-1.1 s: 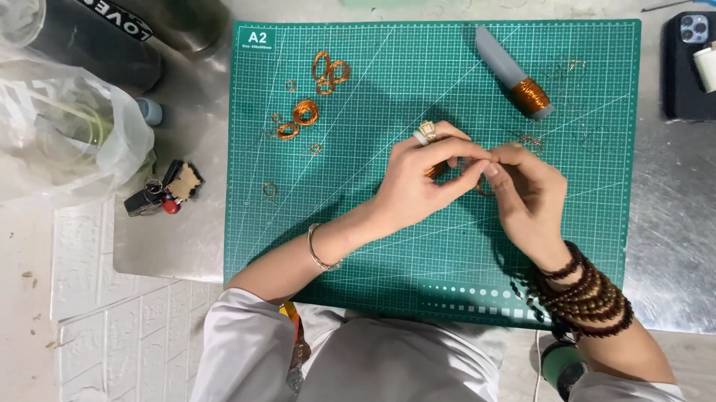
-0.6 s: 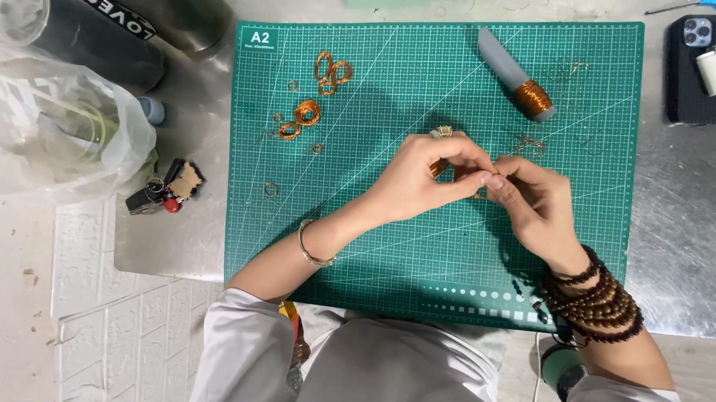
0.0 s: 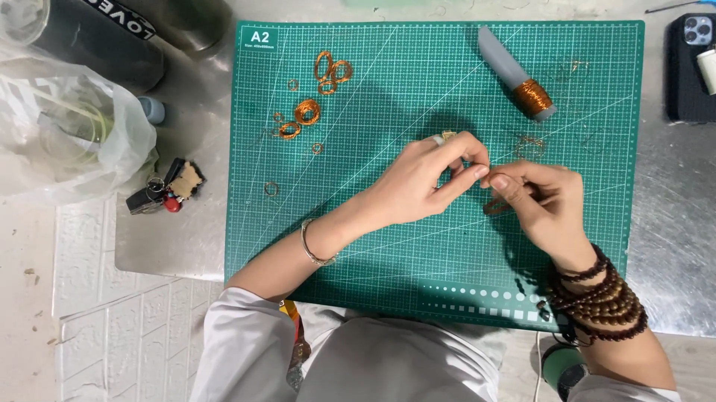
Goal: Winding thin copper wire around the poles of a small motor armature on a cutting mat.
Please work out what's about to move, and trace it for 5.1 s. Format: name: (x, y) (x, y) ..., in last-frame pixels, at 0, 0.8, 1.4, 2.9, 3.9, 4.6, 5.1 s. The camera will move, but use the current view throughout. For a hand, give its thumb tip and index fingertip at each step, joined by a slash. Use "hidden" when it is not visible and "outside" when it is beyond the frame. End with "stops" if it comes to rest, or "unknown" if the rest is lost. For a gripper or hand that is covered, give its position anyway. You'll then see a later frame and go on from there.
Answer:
small motor armature with copper windings: hidden hidden hidden hidden (428, 168) (430, 185) (437, 195)
ring-shaped coil of copper wire: (496, 204) (509, 192) (492, 211) (527, 156) (581, 171) (554, 180) (554, 180)
thin copper wire strand: (489, 170) hidden hidden (509, 161) (540, 149) (469, 180) (399, 211)
left hand: (481, 171)/(485, 166) (474, 161)/(474, 158) (475, 168)/(476, 172) (478, 170)/(478, 173) (411, 185)/(410, 162) (390, 205)/(382, 205) (386, 207)/(379, 220)
right hand: (494, 178)/(483, 187) (524, 166)/(519, 171) (499, 167)/(499, 174) (556, 149)/(568, 150) (614, 147)/(614, 148) (456, 200)/(453, 185) (408, 211)/(393, 215)

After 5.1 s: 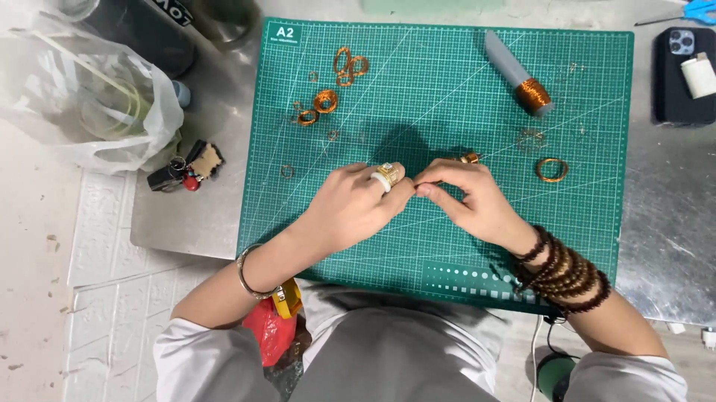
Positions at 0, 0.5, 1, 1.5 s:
thin copper wire strand: (413, 184) (353, 158) hidden hidden
left hand: (401, 179)/(395, 192) (320, 150)/(314, 160) (147, 88)/(144, 123) (168, 136)/(127, 113)
right hand: (421, 187)/(407, 189) (428, 178)/(413, 185) (423, 177)/(412, 180) (427, 180)/(414, 172)

